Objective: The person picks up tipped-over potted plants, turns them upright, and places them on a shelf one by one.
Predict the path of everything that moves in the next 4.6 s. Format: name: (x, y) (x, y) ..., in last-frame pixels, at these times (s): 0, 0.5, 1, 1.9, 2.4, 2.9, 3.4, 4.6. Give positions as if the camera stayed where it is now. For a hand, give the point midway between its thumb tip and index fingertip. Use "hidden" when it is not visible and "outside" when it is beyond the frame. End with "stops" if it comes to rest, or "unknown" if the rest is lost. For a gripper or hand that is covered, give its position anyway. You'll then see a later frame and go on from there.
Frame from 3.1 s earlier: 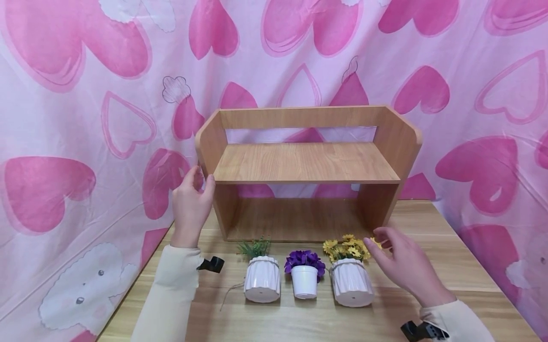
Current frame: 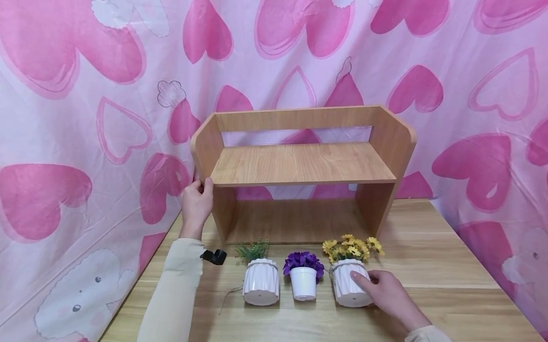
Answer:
yellow flowers in white ribbed pot: (351, 280) (352, 272) (354, 269) (355, 277) (357, 282) (357, 282) (357, 283) (360, 248)
right hand: (358, 278) (362, 274) (365, 272) (362, 282) (363, 290) (362, 284) (361, 287) (363, 245)

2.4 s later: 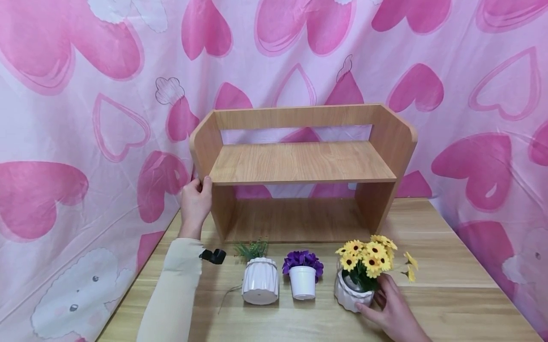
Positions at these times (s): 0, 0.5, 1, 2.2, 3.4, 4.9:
yellow flowers in white ribbed pot: (357, 281) (357, 282) (357, 282) (360, 247) (366, 189) (353, 155)
right hand: (362, 289) (361, 284) (361, 286) (363, 245) (372, 179) (357, 148)

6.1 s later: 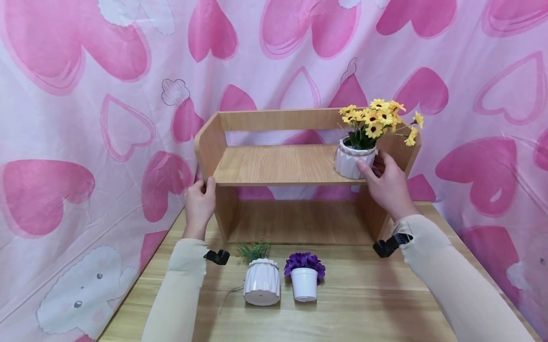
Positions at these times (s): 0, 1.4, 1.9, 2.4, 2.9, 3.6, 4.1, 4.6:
right hand: (371, 153) (347, 222) (333, 241) (322, 258) (315, 267) (310, 276) (306, 280) (306, 278)

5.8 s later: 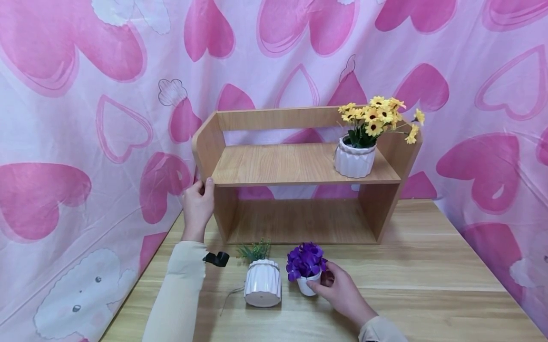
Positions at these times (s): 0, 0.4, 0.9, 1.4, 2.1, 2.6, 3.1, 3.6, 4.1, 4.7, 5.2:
purple flowers in small white pot: (307, 270) (311, 274) (313, 276) (313, 275) (313, 271) (318, 248) (319, 222) (314, 196) (312, 176) (310, 164) (305, 159)
right hand: (313, 278) (316, 282) (320, 282) (313, 276) (314, 272) (317, 250) (320, 224) (316, 197) (313, 176) (311, 162) (308, 157)

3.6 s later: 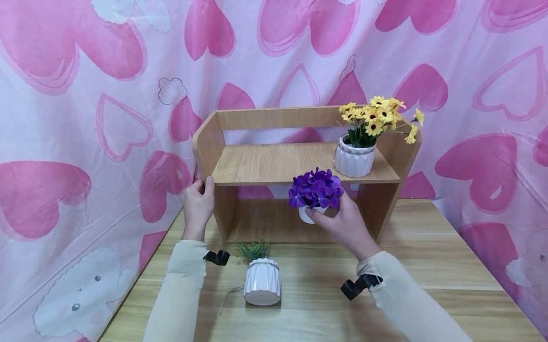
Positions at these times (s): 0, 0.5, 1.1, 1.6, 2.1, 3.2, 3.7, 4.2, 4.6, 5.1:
purple flowers in small white pot: (314, 196) (313, 175) (310, 163) (306, 158) (303, 152) stops
right hand: (316, 196) (313, 175) (311, 162) (308, 157) (306, 151) (315, 163) (315, 183) (313, 203) (303, 221) (290, 242)

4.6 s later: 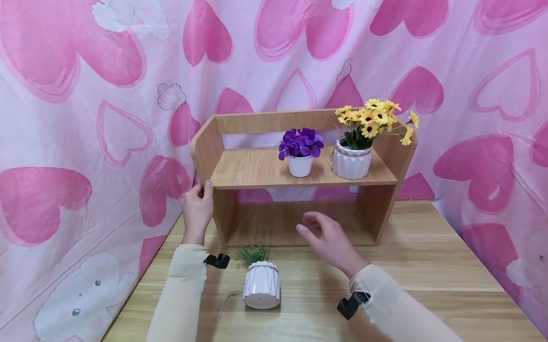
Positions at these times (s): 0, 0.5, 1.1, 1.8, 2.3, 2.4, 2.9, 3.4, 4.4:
right hand: (301, 223) (288, 245) (278, 264) (267, 277) (263, 278) (264, 277) (266, 275) (269, 271) (268, 271)

